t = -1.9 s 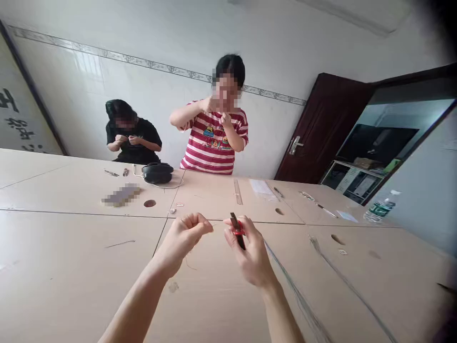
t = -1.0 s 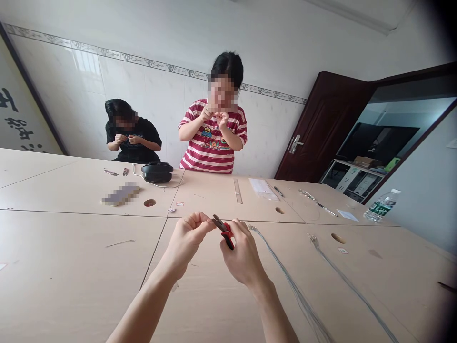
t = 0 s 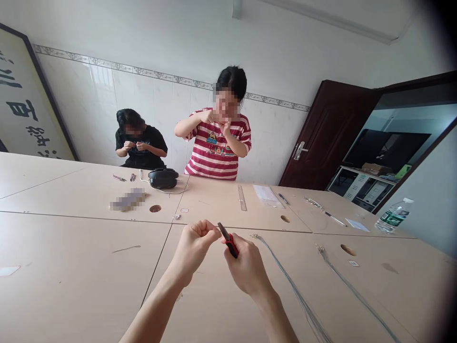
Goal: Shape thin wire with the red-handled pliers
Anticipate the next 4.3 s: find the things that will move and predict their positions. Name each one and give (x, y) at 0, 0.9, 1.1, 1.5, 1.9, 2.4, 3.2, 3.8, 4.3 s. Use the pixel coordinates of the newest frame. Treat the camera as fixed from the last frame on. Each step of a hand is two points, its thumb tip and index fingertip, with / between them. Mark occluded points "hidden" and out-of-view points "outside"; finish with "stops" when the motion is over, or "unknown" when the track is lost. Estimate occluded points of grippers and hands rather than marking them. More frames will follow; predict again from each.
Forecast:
red-handled pliers: (228, 240) (234, 250) (231, 239) (230, 244) (230, 243) (239, 244) (243, 256) (225, 240) (235, 252)
thin wire piece: (218, 229) (208, 225) (205, 223) (198, 221) (175, 216) hidden hidden (192, 218) (215, 244)
left hand: (219, 231)/(213, 241) (126, 200)/(116, 206) (164, 193)/(157, 199) (197, 217)/(191, 230) (172, 212)/(164, 225) (207, 196)/(202, 193) (171, 203)/(166, 201) (190, 212)/(190, 224) (215, 238)/(207, 258)
right hand: (232, 249)/(224, 250) (239, 259)/(231, 259) (233, 246)/(228, 246) (231, 250)/(226, 248) (230, 251)/(227, 250) (242, 250)/(236, 246) (243, 256)/(241, 251) (220, 239)/(216, 239) (220, 249)/(216, 244)

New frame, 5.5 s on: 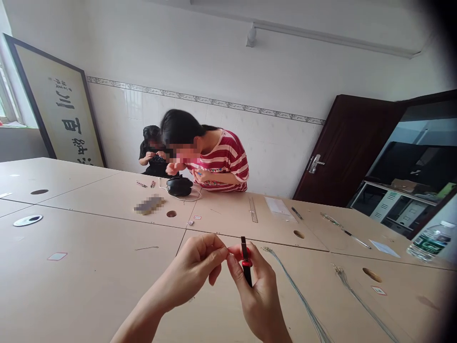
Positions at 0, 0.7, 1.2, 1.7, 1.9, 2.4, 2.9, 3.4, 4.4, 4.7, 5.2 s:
red-handled pliers: (246, 261) (221, 224) (223, 225) (224, 225) (225, 232) (231, 242) (224, 247) (226, 250) (235, 248) (236, 250) (243, 245)
thin wire piece: (228, 251) (184, 225) (181, 225) (187, 229) (193, 226) (213, 239) (216, 241) (217, 245) (222, 246) (223, 248) (226, 246)
left hand: (228, 247)/(219, 268) (183, 217)/(181, 233) (178, 219)/(178, 235) (185, 223)/(182, 240) (193, 224)/(189, 240) (212, 233)/(208, 248) (217, 237)/(212, 253) (219, 242)/(209, 254) (222, 244)/(213, 257) stops
right hand: (232, 256)/(230, 260) (213, 214)/(213, 216) unknown

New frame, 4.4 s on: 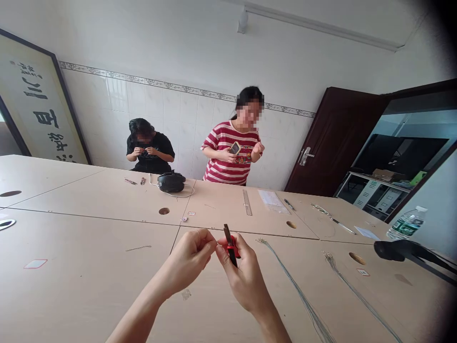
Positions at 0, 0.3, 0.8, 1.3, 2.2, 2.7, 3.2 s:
red-handled pliers: (231, 245) (231, 246) (239, 241) stops
right hand: (220, 245)/(219, 248) (220, 244)/(223, 252) (226, 239)/(228, 250) (222, 242)/(225, 252) (223, 241)/(226, 251) (227, 240)/(230, 251) (224, 242)/(227, 253)

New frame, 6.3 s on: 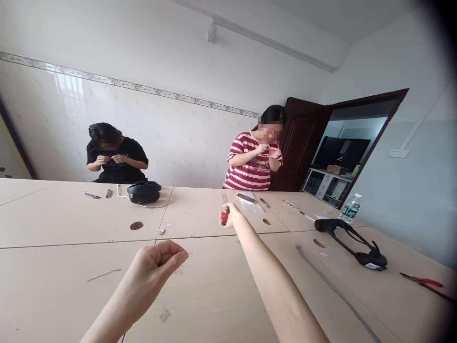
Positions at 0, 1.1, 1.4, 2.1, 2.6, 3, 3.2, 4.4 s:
red-handled pliers: hidden (209, 256) (212, 254) (218, 255) (219, 257) (219, 256) (219, 256) (231, 250)
thin wire piece: (188, 255) (195, 256) (196, 257) (201, 256) (203, 257) (205, 257) (205, 256) (204, 253)
left hand: (191, 250)/(182, 269) (196, 251)/(190, 270) (195, 252)/(190, 270) (201, 251)/(195, 270) (202, 253)/(196, 271) (203, 253)/(199, 270) (204, 253)/(201, 269) (154, 229)/(158, 219)

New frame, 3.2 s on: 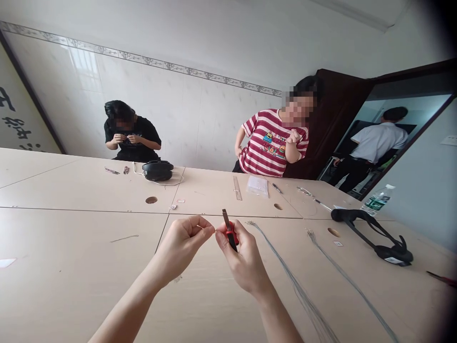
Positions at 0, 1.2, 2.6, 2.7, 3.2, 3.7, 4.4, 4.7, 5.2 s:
red-handled pliers: (229, 231) (242, 226) (235, 233) (233, 235) (231, 235) (231, 232) (228, 235) stops
left hand: (214, 226)/(211, 241) (165, 199)/(169, 190) (213, 227)/(209, 242) (213, 227)/(207, 240) (212, 234)/(206, 244) stops
right hand: (217, 233)/(219, 238) (228, 226)/(233, 236) (219, 235)/(227, 246) (217, 235)/(225, 245) (215, 236)/(223, 246) (216, 235)/(219, 242) stops

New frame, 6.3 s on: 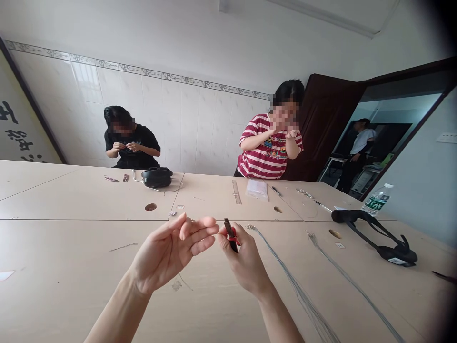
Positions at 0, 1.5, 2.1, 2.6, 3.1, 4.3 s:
red-handled pliers: (231, 236) (225, 242) (222, 243) (223, 244) (237, 238) (213, 238)
thin wire piece: (218, 231) (211, 232) (210, 239) (211, 240) (205, 232) (197, 224)
left hand: (190, 216)/(182, 235) (209, 225)/(210, 249) (207, 241)/(206, 251) (207, 242)/(204, 252) (201, 231)/(197, 242) (195, 225)/(189, 234)
right hand: (219, 234)/(221, 242) (218, 240)/(221, 249) (217, 244)/(219, 251) (216, 244)/(220, 252) (225, 229)/(224, 229) (220, 254)/(214, 237)

